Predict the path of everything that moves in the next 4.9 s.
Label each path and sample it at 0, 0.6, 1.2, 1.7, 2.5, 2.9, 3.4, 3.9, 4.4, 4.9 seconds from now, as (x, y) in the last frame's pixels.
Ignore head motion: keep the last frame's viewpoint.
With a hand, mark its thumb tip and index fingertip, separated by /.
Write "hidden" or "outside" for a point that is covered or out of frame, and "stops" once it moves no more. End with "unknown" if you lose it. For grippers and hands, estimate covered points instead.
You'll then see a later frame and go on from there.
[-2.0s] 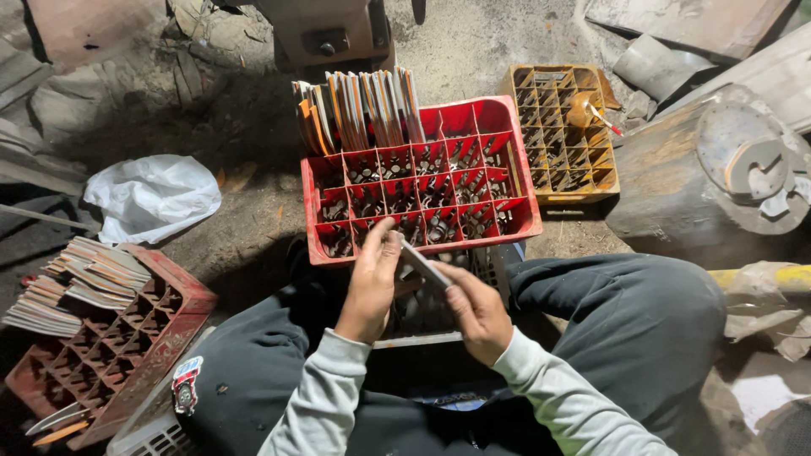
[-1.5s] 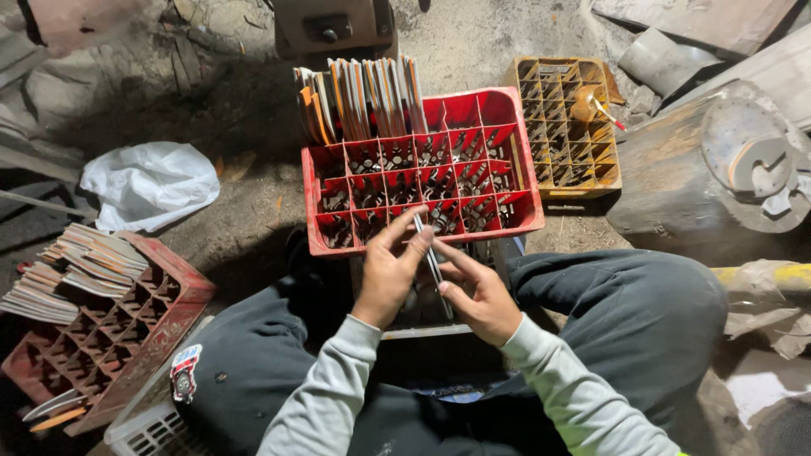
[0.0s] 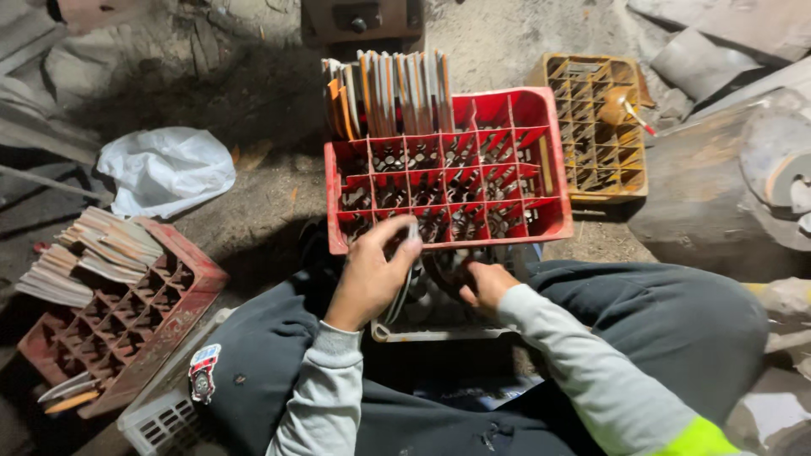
stack of curved grey and orange flat pieces: (403, 272) (456, 282) (440, 252) (435, 251) (431, 258) (433, 246) (496, 127) (459, 87) stops
left hand: (419, 241)/(414, 219) (457, 253)/(468, 234) (402, 216)/(407, 214) (402, 220)/(412, 204) (400, 217)/(412, 203) (436, 224)/(432, 203) (453, 227)/(424, 196) (475, 261)/(462, 240) (452, 240)/(438, 221) (458, 250)/(454, 242)
right hand: (465, 295)/(467, 272) (476, 260)/(463, 242) (466, 262)/(458, 238) (448, 278)/(438, 238) (443, 300)/(431, 253) (449, 282)/(449, 239) (506, 134)/(510, 140) (453, 97)/(471, 97) (463, 125)/(477, 137) (449, 270)/(453, 257)

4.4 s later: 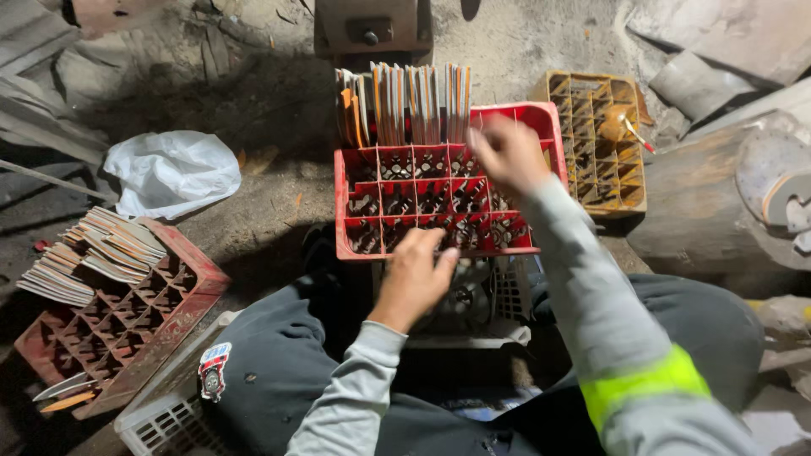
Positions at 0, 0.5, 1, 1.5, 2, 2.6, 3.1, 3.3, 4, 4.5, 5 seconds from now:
stack of curved grey and orange flat pieces: hidden hidden hidden (463, 254) (477, 229) (431, 254) (441, 260) (442, 259) (418, 263) (438, 280) (411, 273)
left hand: (456, 248)/(441, 230) (462, 259)/(458, 250) (456, 295)/(450, 258) (452, 259)/(459, 260) (476, 279)/(469, 249) (399, 223)/(416, 207) (411, 224)/(432, 209) (418, 227)/(439, 208) (386, 219)/(406, 204) (436, 231)/(448, 223) (422, 227)/(428, 216)
right hand: (468, 137)/(482, 149) (449, 279)/(454, 267) (473, 302)/(459, 277) (486, 280)/(479, 254) (484, 254)/(481, 237) (448, 291)/(441, 248) (446, 309)/(442, 262) (452, 309)/(444, 262) (500, 247)/(490, 233) (322, 423)/(317, 422) (459, 277)/(467, 281)

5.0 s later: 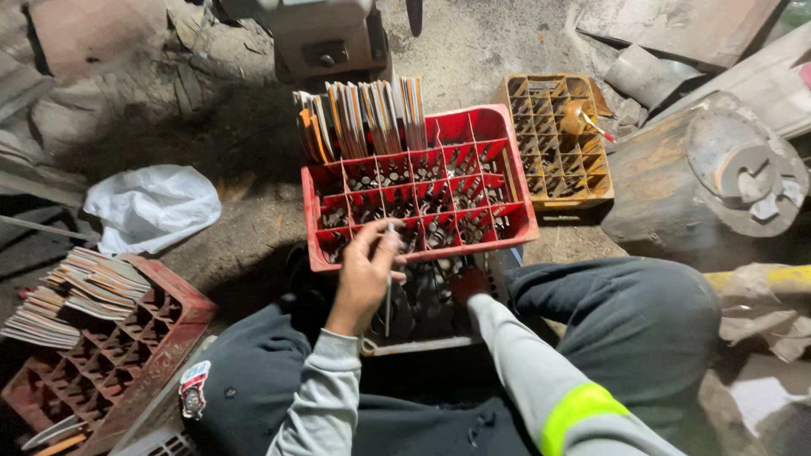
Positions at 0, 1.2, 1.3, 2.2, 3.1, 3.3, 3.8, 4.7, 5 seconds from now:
stack of curved grey and orange flat pieces: (389, 279) (389, 268) (385, 273) (376, 271) (389, 290) (418, 314) (409, 262) (404, 256) (406, 256)
left hand: (394, 233)/(401, 222) (374, 239)/(393, 228) (361, 230)/(387, 230) (359, 231)/(365, 216) (409, 263)/(403, 246) (440, 285)/(444, 268) (379, 231)/(381, 228) (391, 236)/(390, 220) (381, 233)/(391, 217)
right hand: (444, 280)/(453, 284) (403, 315)/(408, 303) (395, 320)/(403, 303) (434, 288)/(431, 283) (459, 296)/(449, 276) (448, 276)/(454, 275) (431, 273)/(417, 265) (426, 279)/(417, 249) (422, 292)/(409, 253)

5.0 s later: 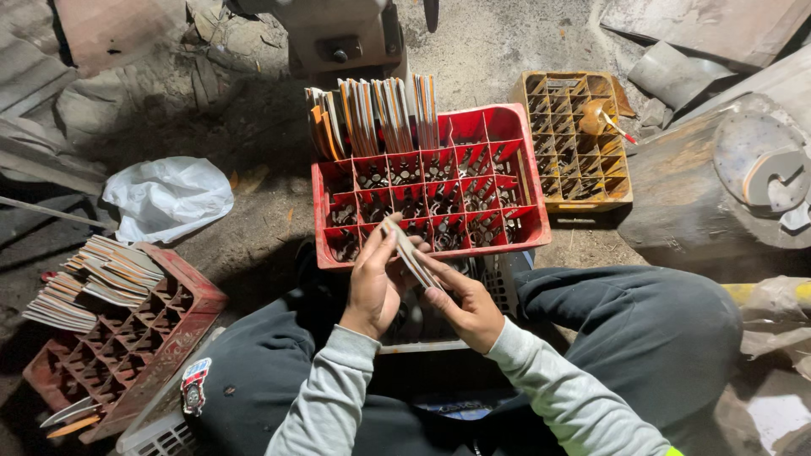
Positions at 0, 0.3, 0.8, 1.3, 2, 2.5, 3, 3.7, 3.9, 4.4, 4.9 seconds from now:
stack of curved grey and orange flat pieces: (412, 257) (407, 261) (410, 264) (482, 140) (447, 108) stops
left hand: (388, 232)/(399, 216) (380, 229)/(388, 212) (395, 233)/(401, 215) (434, 238)/(422, 215) (446, 256)/(443, 248) (421, 245)/(419, 238) (443, 265)/(438, 253) (449, 275)/(437, 255) (445, 283)/(436, 259) (432, 257)/(438, 256) (435, 253)/(432, 243)
right hand: (428, 293)/(417, 253) (427, 310)/(417, 261) (427, 321)/(420, 266) (491, 159)/(500, 151) (443, 119)/(462, 105) (456, 308)/(457, 296) (424, 285)/(426, 275) (433, 294)/(440, 285) (478, 306)/(489, 295) (474, 254)/(476, 241) (438, 281)/(435, 264)

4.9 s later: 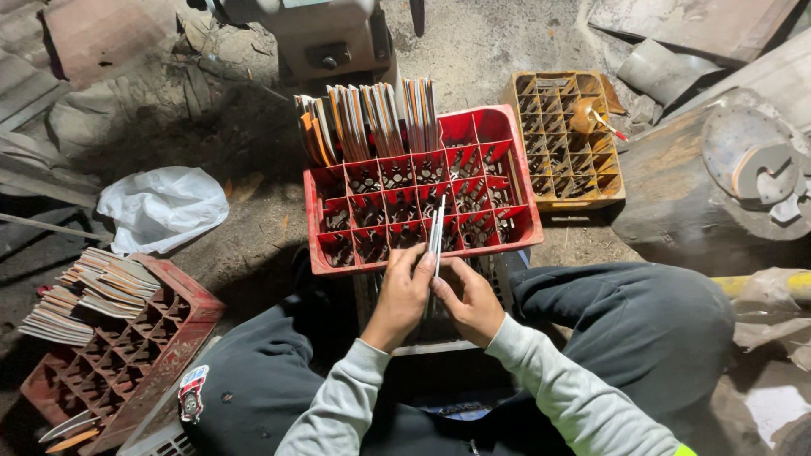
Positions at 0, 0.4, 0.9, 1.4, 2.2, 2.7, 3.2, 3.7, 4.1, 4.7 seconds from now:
stack of curved grey and orange flat pieces: (436, 243) (426, 277) (411, 252) (421, 261) (394, 274) (408, 286) (384, 278) (328, 258) (353, 269) (389, 293)
left hand: (430, 255)/(427, 245) (432, 266)/(429, 255) (398, 248)/(404, 239) (375, 247)/(391, 238) (372, 250)/(384, 232) (402, 249)/(414, 239) (338, 252)/(370, 259) (306, 230)/(306, 217) (342, 237)/(336, 216) (412, 282)/(406, 262)
right hand: (434, 283)/(431, 267) (478, 254)/(466, 249) (440, 291)/(426, 273) (460, 260)/(452, 257) (411, 322)/(405, 281) (462, 262)/(456, 249) (421, 313)/(418, 279) (420, 309)/(424, 296) (420, 259)/(428, 251) (472, 303)/(462, 289)

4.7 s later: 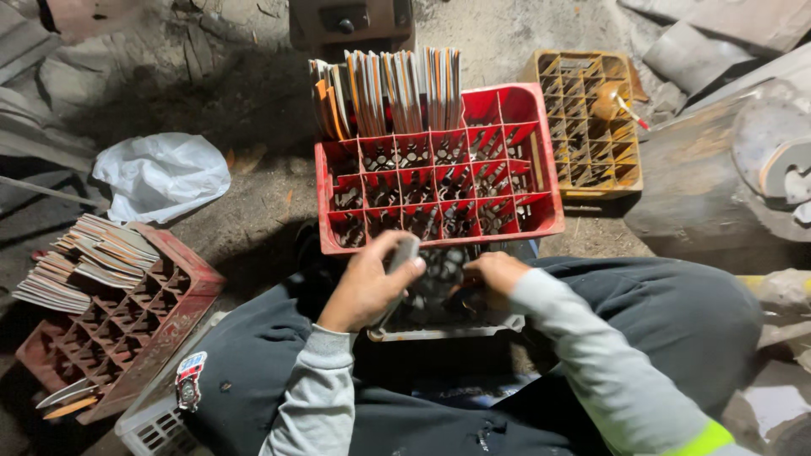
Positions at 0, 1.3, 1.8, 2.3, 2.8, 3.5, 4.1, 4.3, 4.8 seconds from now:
stack of curved grey and orange flat pieces: (398, 276) (412, 266) (415, 249) (412, 254) (415, 256) (405, 254) (418, 235) (448, 232) (484, 69)
left hand: (423, 267)/(417, 245) (377, 222)/(389, 220) (396, 222)/(401, 204) (386, 219)/(399, 206) (390, 219)/(402, 200) (374, 211)/(384, 193) (424, 221)/(420, 201) (453, 233)/(426, 199) (472, 265)/(459, 239)
right hand: (478, 289)/(468, 274) (451, 255)/(439, 240) (430, 285)/(423, 242) (429, 304)/(417, 244) (427, 316)/(414, 245) (443, 313)/(426, 242) (431, 280)/(436, 237) (453, 250)/(465, 240) (480, 73)/(499, 64)

